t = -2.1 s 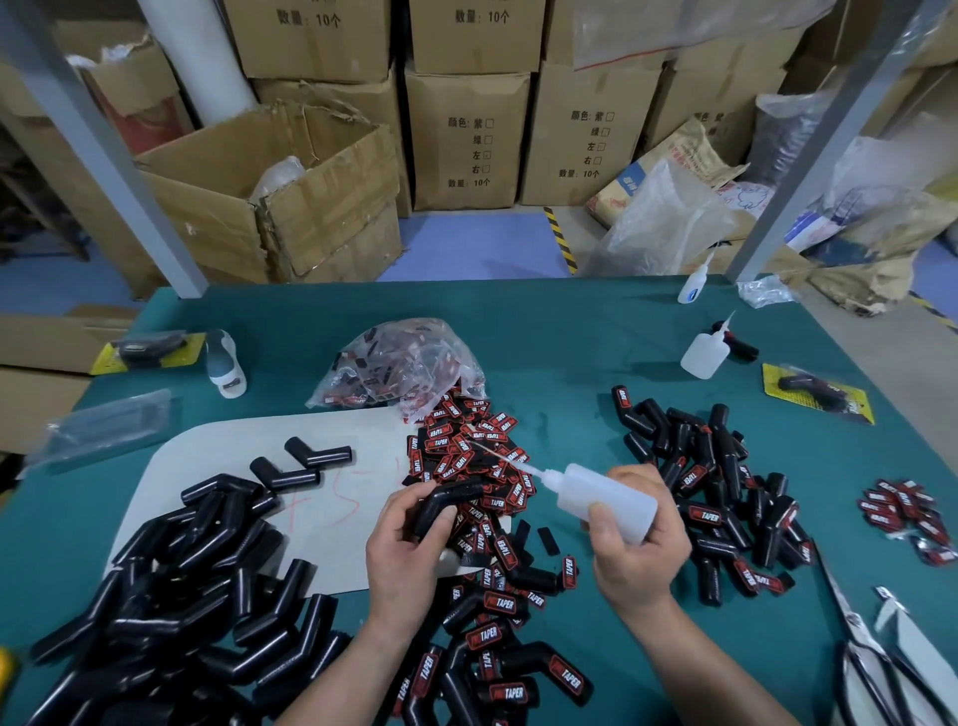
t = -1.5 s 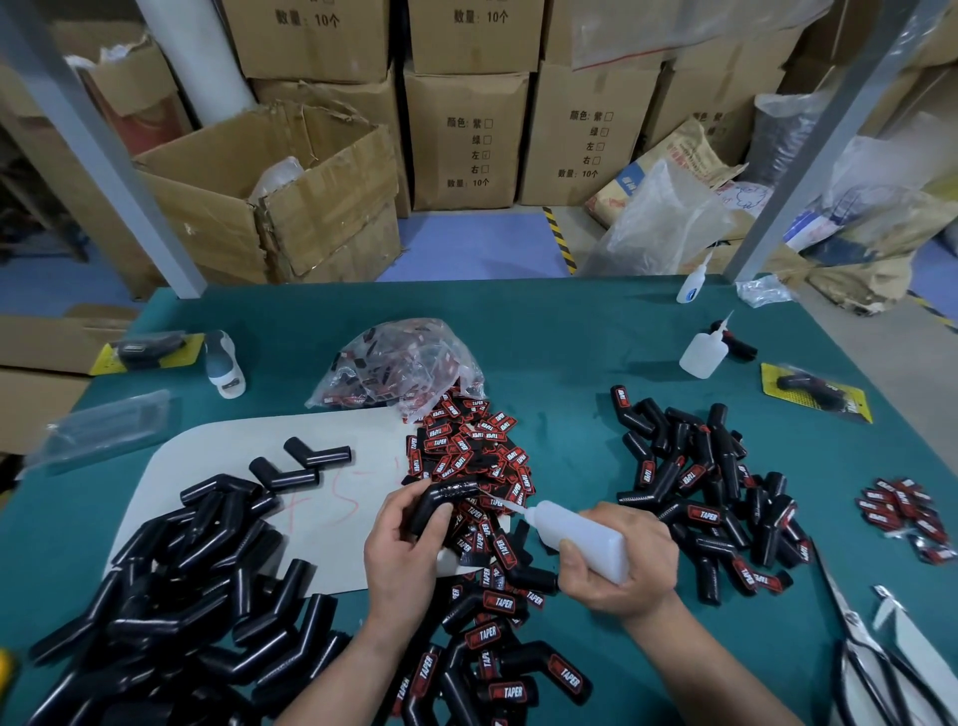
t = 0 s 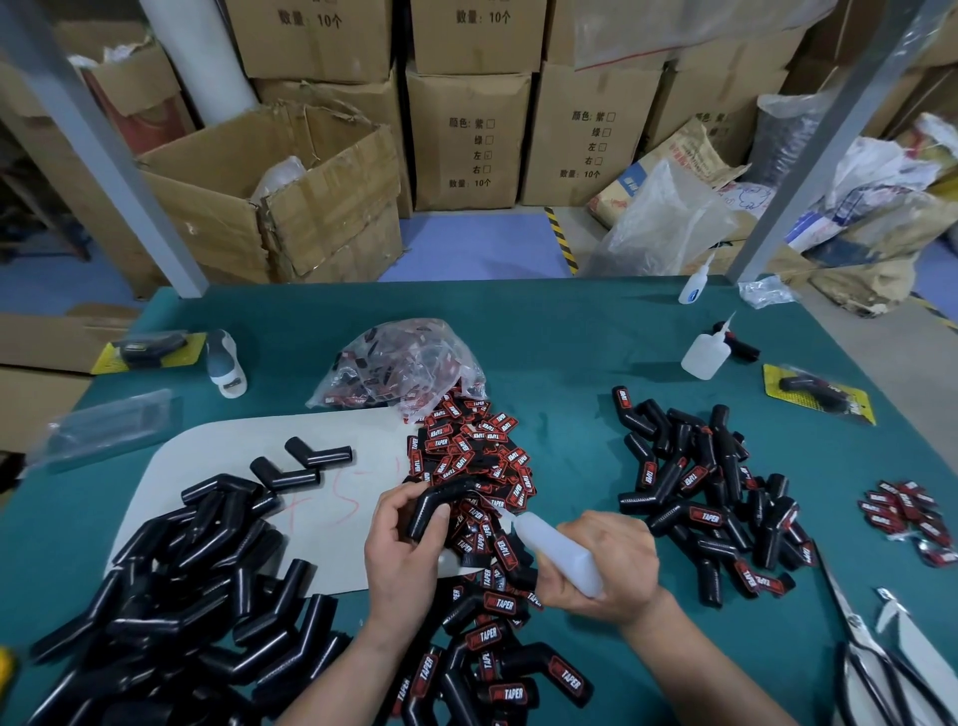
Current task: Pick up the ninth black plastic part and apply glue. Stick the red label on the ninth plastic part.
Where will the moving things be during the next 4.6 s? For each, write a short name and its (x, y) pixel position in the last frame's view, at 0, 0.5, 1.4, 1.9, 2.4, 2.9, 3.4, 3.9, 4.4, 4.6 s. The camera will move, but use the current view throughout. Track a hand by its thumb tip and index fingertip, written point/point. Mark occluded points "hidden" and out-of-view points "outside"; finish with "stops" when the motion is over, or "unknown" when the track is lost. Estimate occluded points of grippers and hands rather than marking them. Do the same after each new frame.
white squeeze glue bottle: (560, 552) (560, 552) (559, 552) (569, 462) (562, 479) stops
black angled part with red label: (521, 575) (521, 575) (521, 575) (521, 575) (521, 575) (531, 605) (541, 634) stops
right hand: (536, 534)/(560, 526) (536, 531)/(560, 526) (540, 535)/(563, 527) (559, 476)/(570, 469) (561, 494)/(566, 483) (484, 593)/(475, 551) (475, 588)/(482, 573) (480, 552)/(487, 548) (496, 529)/(493, 517) (508, 518)/(496, 506)

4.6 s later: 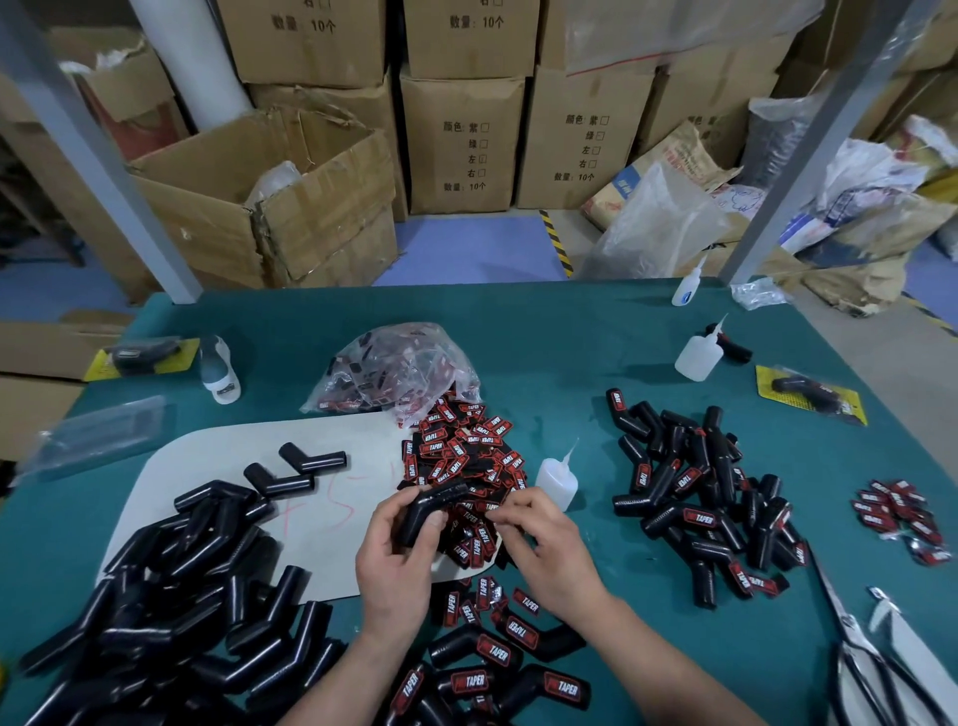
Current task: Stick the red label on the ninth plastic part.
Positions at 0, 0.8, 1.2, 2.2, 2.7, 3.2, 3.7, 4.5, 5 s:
black angled plastic part: (427, 503) (452, 529) (432, 505) (437, 510) (462, 534) (461, 536) (461, 540) (455, 527) (456, 528)
red TAPER label: hidden hidden hidden (485, 547) (487, 530) (488, 533) (488, 534) (482, 524) (478, 524)
left hand: (437, 508)/(418, 490) (470, 536)/(465, 499) (446, 516)/(432, 487) (450, 521)/(439, 491) (480, 539)/(476, 511) (478, 541)/(474, 512) (480, 540)/(476, 512) (463, 532)/(460, 509) (465, 534)/(458, 512)
right hand: (503, 521)/(490, 510) (499, 515)/(495, 516) (499, 528)/(497, 528) (490, 553)/(476, 542) (500, 530)/(494, 519) (495, 534)/(489, 526) (493, 536)/(488, 527) (513, 497)/(507, 496) (481, 530)/(488, 545)

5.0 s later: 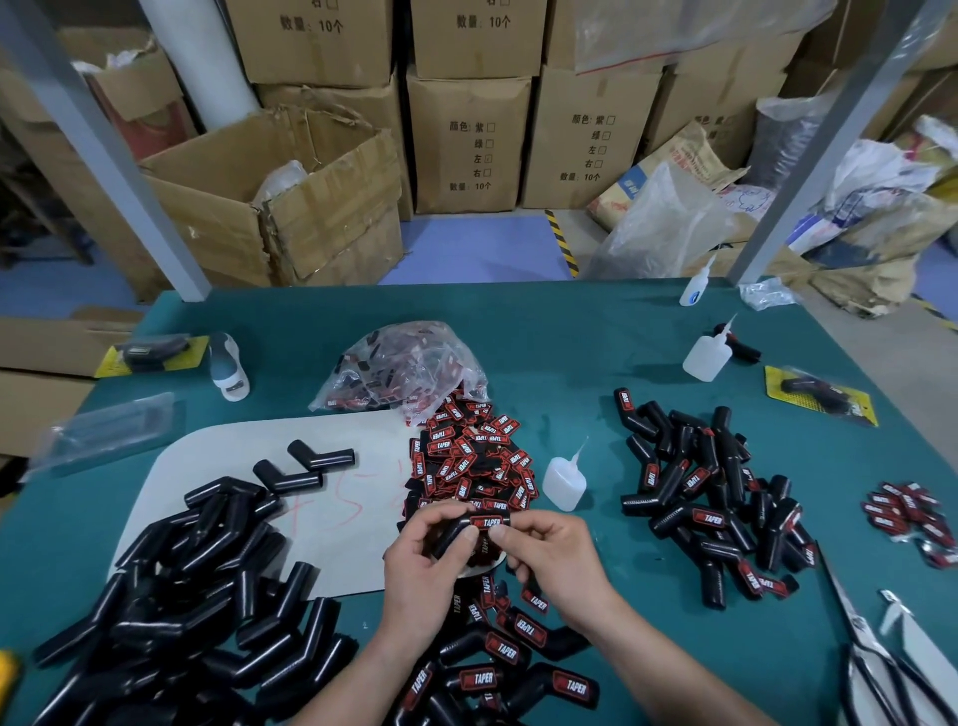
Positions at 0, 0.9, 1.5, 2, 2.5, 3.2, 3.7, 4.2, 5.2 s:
red TAPER label: (486, 522) (490, 533) (491, 533) (490, 531) (487, 538) stops
left hand: (473, 532)/(466, 510) (481, 542)/(477, 515) (481, 539)/(477, 511) (477, 545)/(479, 518) (475, 541)/(472, 521) (473, 540)/(473, 531) stops
right hand: (489, 528)/(496, 543) (489, 534)/(496, 557) (491, 535)/(497, 561) (488, 538)/(490, 546) (488, 538)/(490, 558) (488, 537)/(479, 533) (496, 539)/(490, 546) (495, 527)/(512, 573) (515, 520)/(520, 567)

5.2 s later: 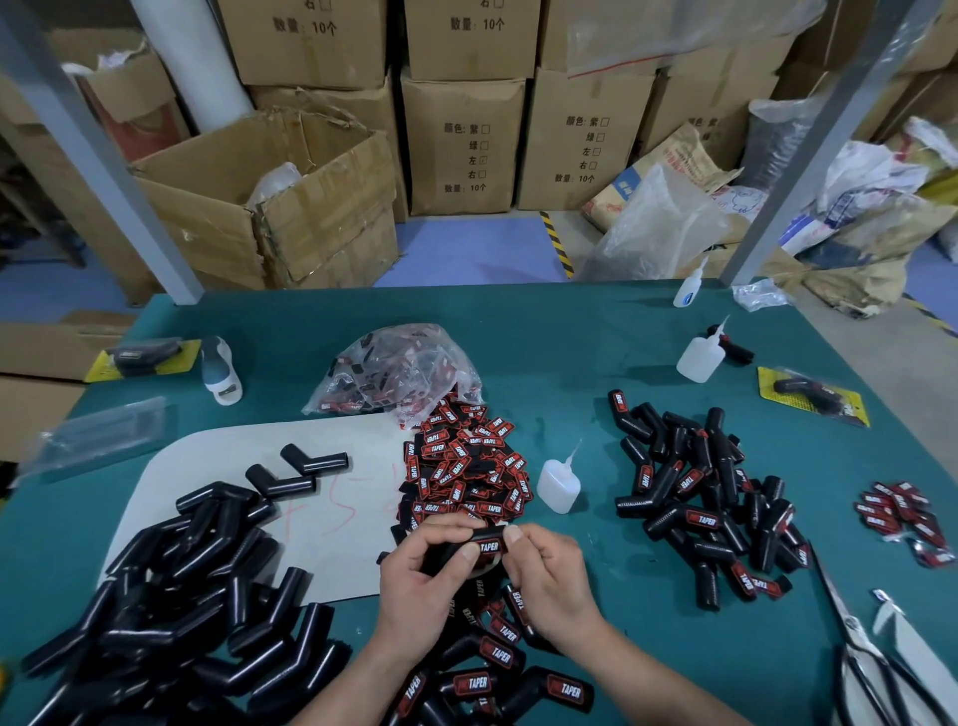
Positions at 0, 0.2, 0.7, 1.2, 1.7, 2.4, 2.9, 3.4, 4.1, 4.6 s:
right hand: (509, 523)/(514, 571) (510, 524)/(496, 580) (483, 535)/(505, 586) (485, 536)/(488, 581) (490, 537)/(494, 567) (503, 534)/(504, 565) (538, 507)/(515, 536) (481, 542)/(485, 544) (491, 536)/(489, 559) (490, 536)/(497, 566)

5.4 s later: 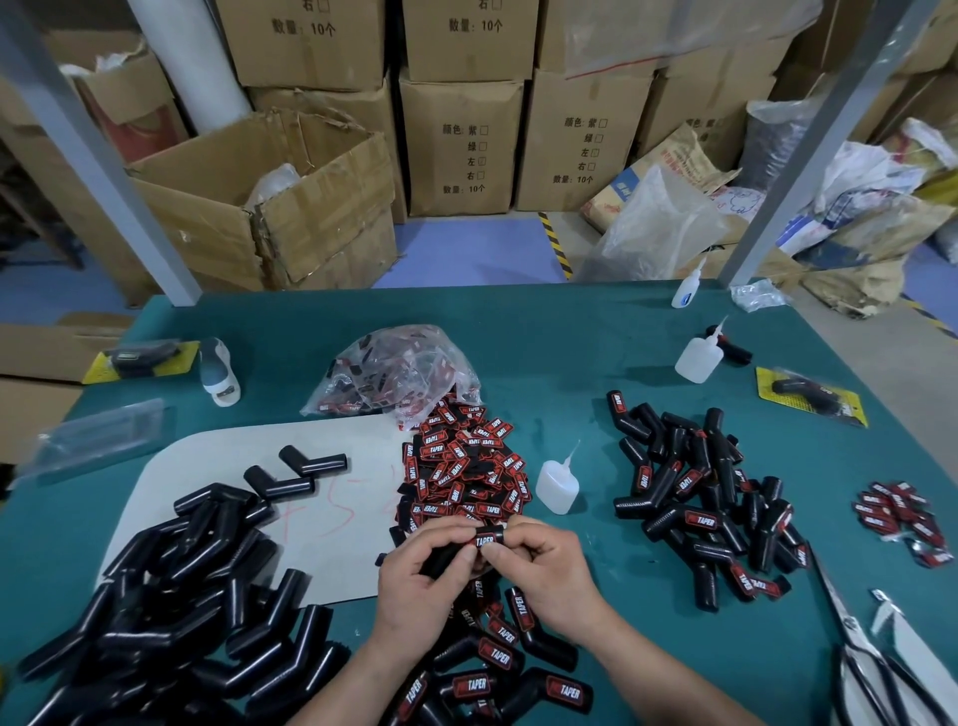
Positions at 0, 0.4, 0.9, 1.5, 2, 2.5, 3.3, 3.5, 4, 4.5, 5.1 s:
left hand: (468, 547)/(471, 529) (475, 549)/(478, 532) (476, 549)/(479, 533) (478, 553)/(482, 535) (476, 548)/(480, 530) (468, 546)/(470, 537) (467, 549)/(470, 537) (475, 557)/(470, 534) (464, 552)/(462, 548) (456, 548)/(456, 535) (477, 555)/(468, 535)
right hand: (482, 537)/(494, 559) (488, 533)/(492, 559) (493, 536)/(502, 570) (499, 533)/(494, 559) (489, 534)/(498, 566) (488, 534)/(503, 570) (478, 547)/(475, 556) (483, 544)/(480, 561) (467, 561)/(474, 569) (478, 546)/(483, 550) (488, 540)/(502, 566)

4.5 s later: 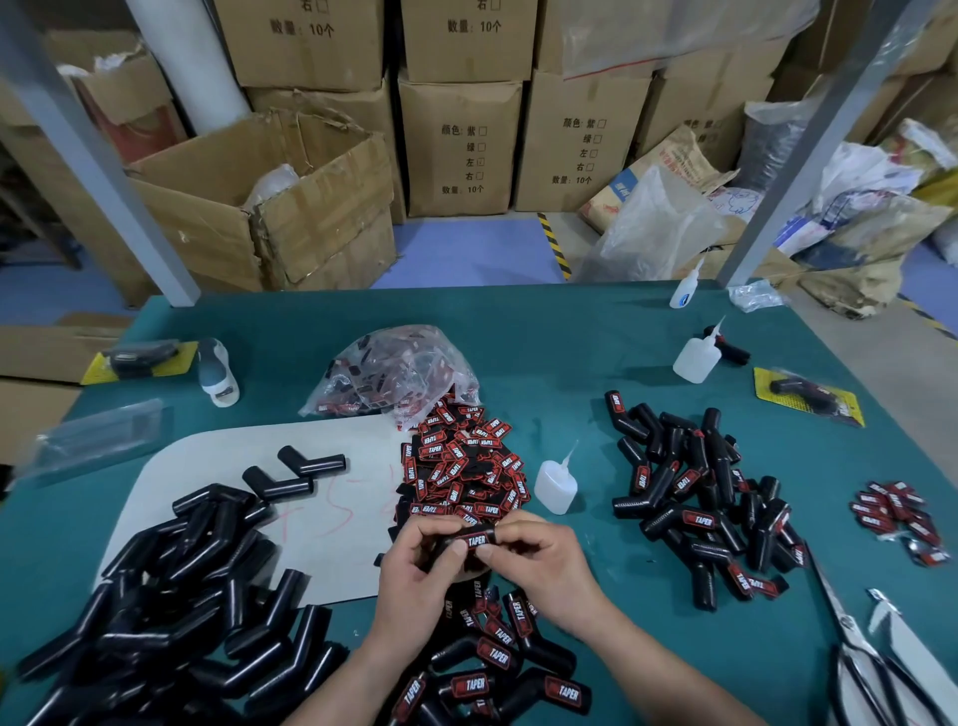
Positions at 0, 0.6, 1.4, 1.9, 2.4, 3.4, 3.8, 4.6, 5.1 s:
black angled plastic part: (458, 542) (464, 550) (469, 556) (472, 562) (462, 550) (474, 556) stops
red TAPER label: (473, 540) (479, 548) (485, 555) (480, 552) (475, 550) (489, 557) (481, 546) (478, 549) hidden
left hand: (454, 548)/(454, 534) (475, 554)/(467, 534) (479, 559)/(475, 533) (480, 566)/(479, 539) (481, 557)/(468, 538) (472, 551)/(475, 543) (465, 540)/(469, 531) (477, 553)/(473, 525) (482, 557)/(481, 529)
right hand: (477, 545)/(482, 550) (487, 540)/(501, 565) (475, 552)/(471, 553) (472, 564)/(467, 561) (483, 540)/(482, 547) (463, 558)/(459, 548) (473, 555)/(472, 551) (491, 527)/(484, 545) (479, 544)/(474, 549)

